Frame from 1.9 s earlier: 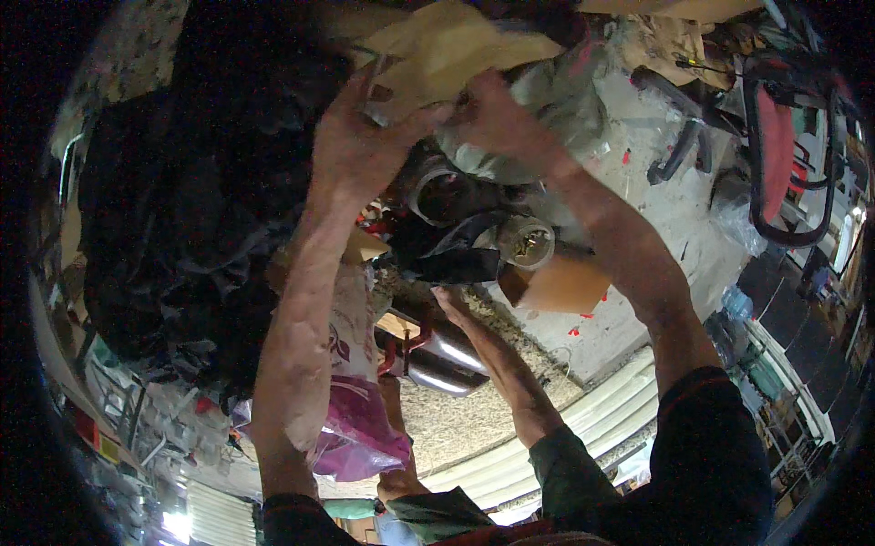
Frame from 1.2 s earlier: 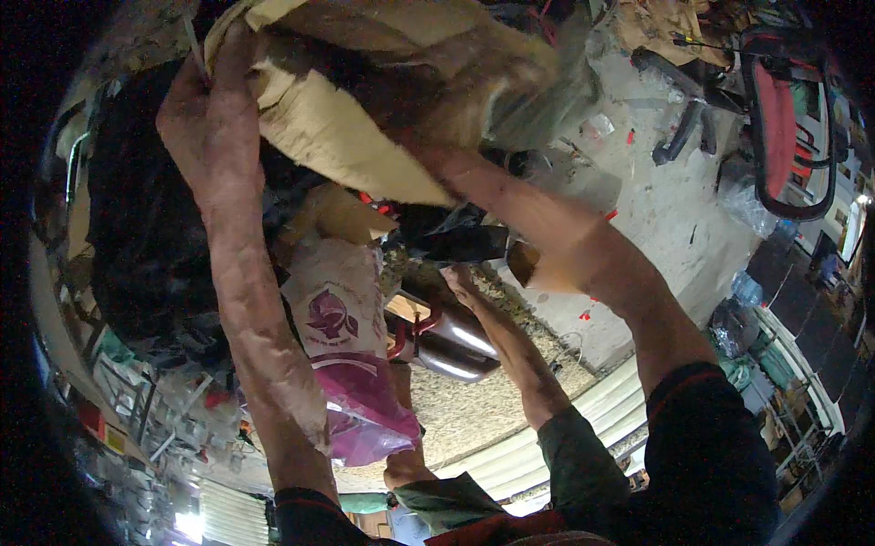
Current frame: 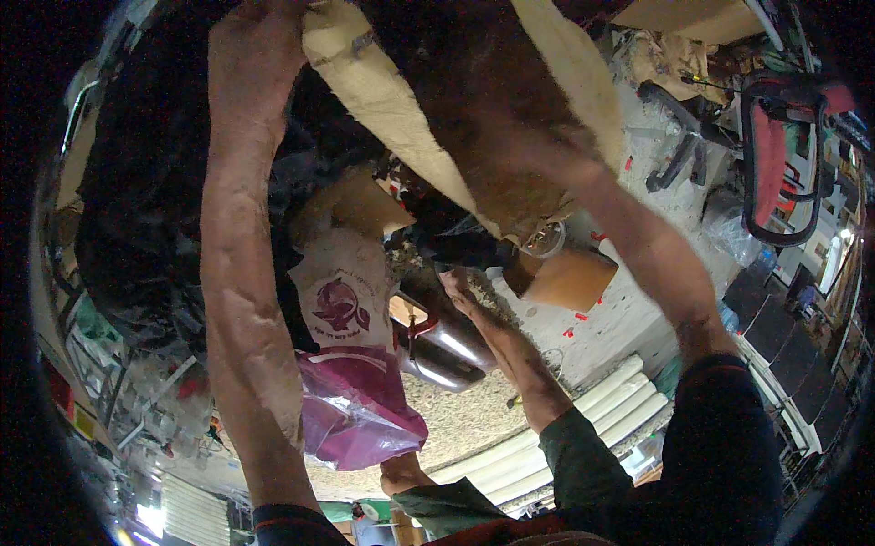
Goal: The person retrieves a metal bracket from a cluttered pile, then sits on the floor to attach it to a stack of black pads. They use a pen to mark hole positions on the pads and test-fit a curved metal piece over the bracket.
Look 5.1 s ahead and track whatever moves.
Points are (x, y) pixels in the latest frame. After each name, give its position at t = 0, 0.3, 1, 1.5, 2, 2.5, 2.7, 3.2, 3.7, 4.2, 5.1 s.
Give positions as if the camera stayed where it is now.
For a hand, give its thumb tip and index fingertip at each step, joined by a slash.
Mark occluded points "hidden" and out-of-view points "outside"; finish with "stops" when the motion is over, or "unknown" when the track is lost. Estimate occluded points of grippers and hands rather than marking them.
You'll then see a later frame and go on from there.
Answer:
large brown paper sack: (465, 116) (482, 120) (425, 113) (461, 115) stops
red and black office chair: (770, 161) (770, 161) (770, 161) (770, 161) (779, 163) (786, 161) (783, 148) stops
crumpled printed brown paper sack: (666, 66) (666, 66) (666, 66) (666, 66) (666, 66) (666, 66) (666, 66) (666, 66) (679, 81) (671, 76) (664, 84)
thin pen with blue tip: (326, 93) (337, 116) (352, 209) hidden hidden hidden (609, 165) (702, 82) (674, 77) (685, 45) (671, 46)
left hand: outside (368, 135)/(361, 118) (348, 219)/(342, 212) (419, 309)/(409, 297) (384, 359)/(386, 366) (525, 245)/(498, 250) (635, 180)/(605, 203) (708, 86)/(696, 83) (667, 82)/(667, 70) (689, 62)/(680, 47) (672, 57)/(664, 51)
right hand: (435, 241)/(415, 222) (620, 77)/(613, 51) (458, 183)/(460, 167) (647, 262)/(672, 243) (792, 176)/(801, 173) (786, 193)/(795, 183) (779, 199)/(788, 190) (787, 204)/(795, 192) (805, 203)/(812, 195) (677, 98)/(670, 96) (676, 121)/(669, 121)

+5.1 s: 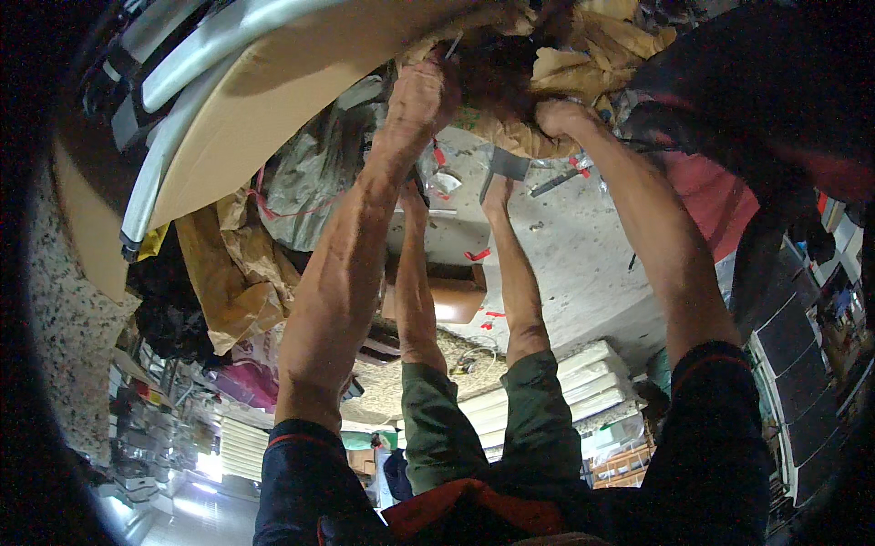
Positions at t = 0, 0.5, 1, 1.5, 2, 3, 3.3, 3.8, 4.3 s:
crumpled printed brown paper sack: (509, 82) (511, 89) (502, 91) (498, 96) (489, 102) (516, 61) stops
stack of bent metal plates: hidden hidden hidden hidden hidden (506, 106) (435, 168) (389, 362) (423, 447)
thin pen with blue tip: (453, 46) (454, 50) (443, 45) (430, 42) (431, 44) (412, 130) (413, 248) (420, 373) (425, 433)
left hand: (447, 71)/(442, 61) (453, 75)/(445, 51) (451, 71)/(441, 49) (439, 59)/(436, 50) (441, 61)/(437, 58) (430, 140)/(446, 133) (452, 224)/(429, 192) (447, 368)/(421, 344) (435, 434)/(434, 420)
right hand: (541, 128)/(538, 126) (521, 73)/(519, 73) (514, 59)/(517, 54) (512, 63)/(518, 59) (511, 62)/(521, 58) (505, 116)/(513, 113) (441, 184)/(456, 177) (403, 348)/(417, 330) (435, 453)/(424, 432)

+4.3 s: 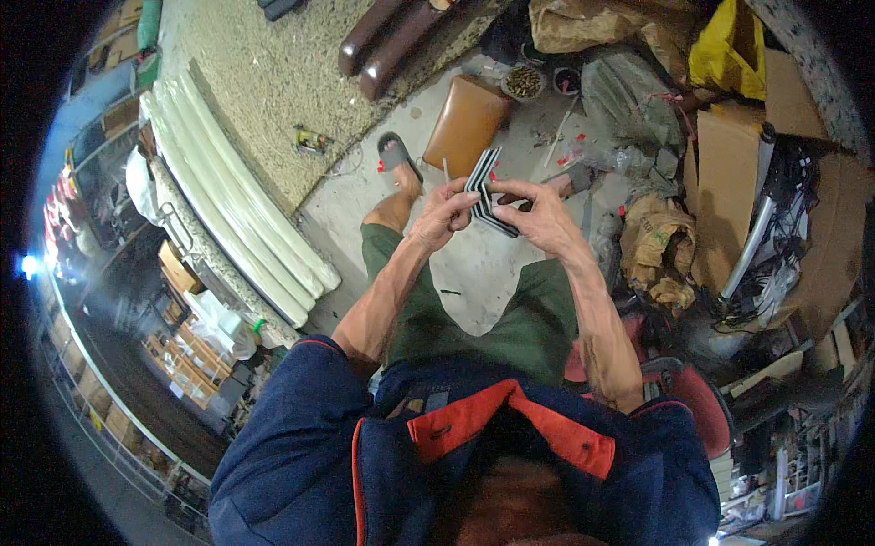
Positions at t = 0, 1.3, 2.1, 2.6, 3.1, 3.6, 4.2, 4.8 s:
stack of bent metal plates: (483, 191) (201, 49) outside outside stops
left hand: (475, 195)/(483, 189) (198, 165)/(205, 166) outside outside outside outside stops
right hand: (492, 213)/(490, 187) (195, 83)/(212, 74) outside outside outside unknown

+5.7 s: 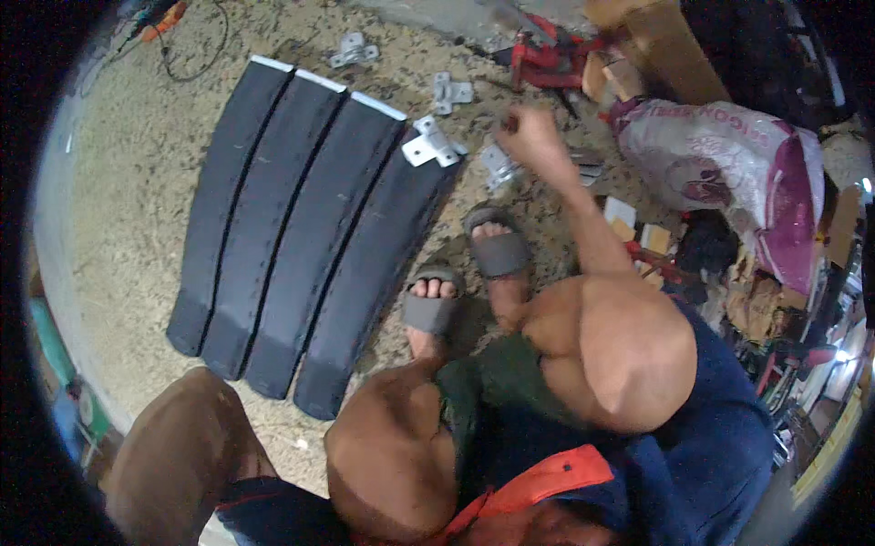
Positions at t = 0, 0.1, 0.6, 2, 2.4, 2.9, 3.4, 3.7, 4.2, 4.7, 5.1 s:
T-shaped silver metal bracket: (498, 167) (494, 170) (514, 141) (383, 237) stops
left hand: (609, 497)/(717, 399) (580, 454)/(660, 376) (258, 507)/(197, 472) (383, 251)/(364, 238) (374, 270)/(346, 253) (379, 264)/(360, 250) stops
right hand: (502, 129)/(507, 119) (505, 163)/(508, 143) (510, 157)/(522, 137) (560, 170)/(541, 175) (414, 255)/(418, 236) (402, 263)/(408, 236) (403, 262)/(407, 235) (404, 266)/(409, 237) (405, 265)/(409, 236) (406, 264)/(409, 235) (426, 217)/(424, 206)

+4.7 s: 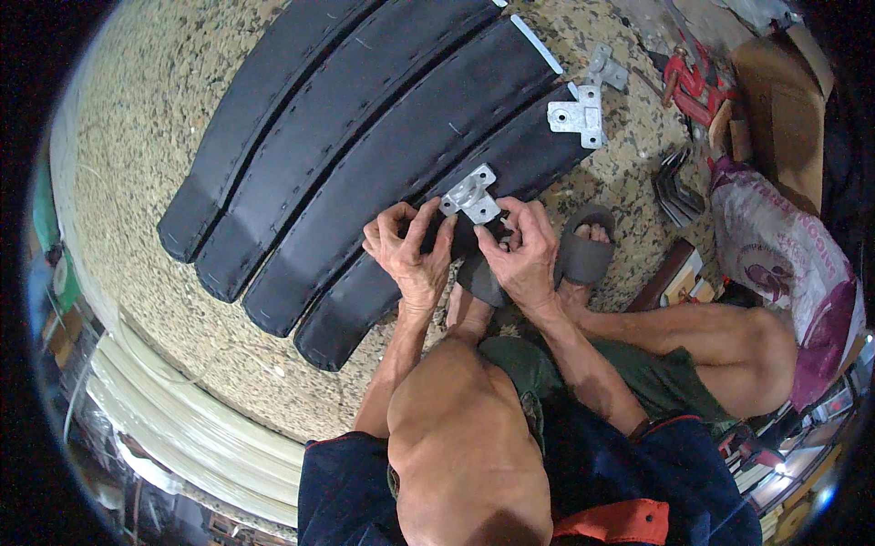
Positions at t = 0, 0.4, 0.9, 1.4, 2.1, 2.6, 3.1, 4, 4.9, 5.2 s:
thin pen with blue tip: hidden hidden (536, 230) (498, 215) (500, 214) hidden hidden (507, 196) (497, 196) (493, 186)
left hand: (450, 220)/(435, 200) (449, 224)/(428, 200) (466, 228)/(430, 189) (444, 220)/(431, 197) (441, 220)/(432, 200) (441, 224)/(428, 204) (453, 226)/(433, 201) (485, 230)/(442, 195) stops
right hand: (482, 233)/(500, 203) (543, 199)/(540, 185) (551, 194)/(534, 193) (476, 228)/(500, 202) (477, 227)/(500, 203) (483, 231)/(505, 203) (535, 198)/(532, 190) (512, 205)/(515, 192) (502, 204)/(500, 185) (498, 203)/(493, 181)

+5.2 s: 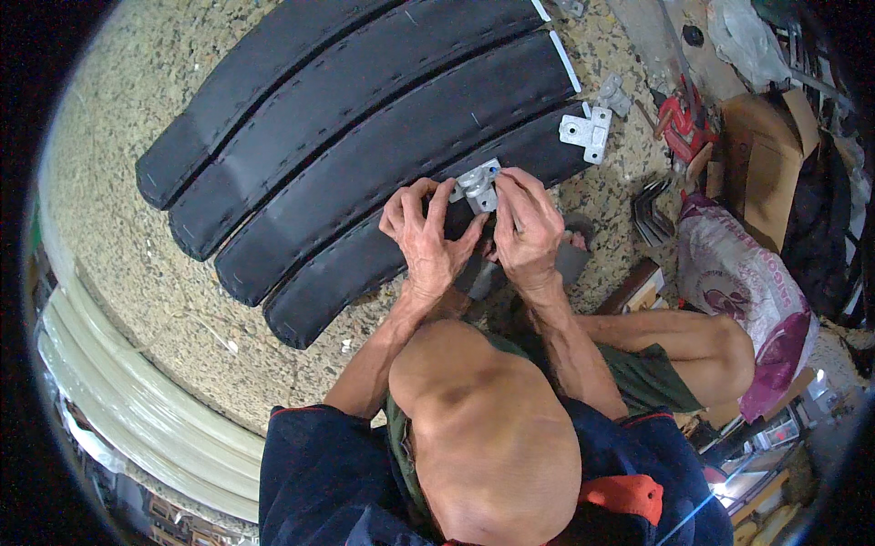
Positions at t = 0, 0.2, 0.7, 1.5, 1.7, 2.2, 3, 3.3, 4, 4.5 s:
thin pen with blue tip: (499, 180) (493, 179) (503, 186) (475, 215) (474, 218) (455, 194) (500, 219) (496, 217) (498, 218) (538, 224)
right hand: (500, 197)/(501, 175) (499, 192)/(497, 177) (512, 181)/(511, 170) (471, 217)/(470, 202) (468, 218)/(468, 200) (465, 211)/(461, 198) (502, 228)/(503, 216) (497, 225)/(496, 212) (502, 220)/(503, 208) (528, 219)/(531, 211)

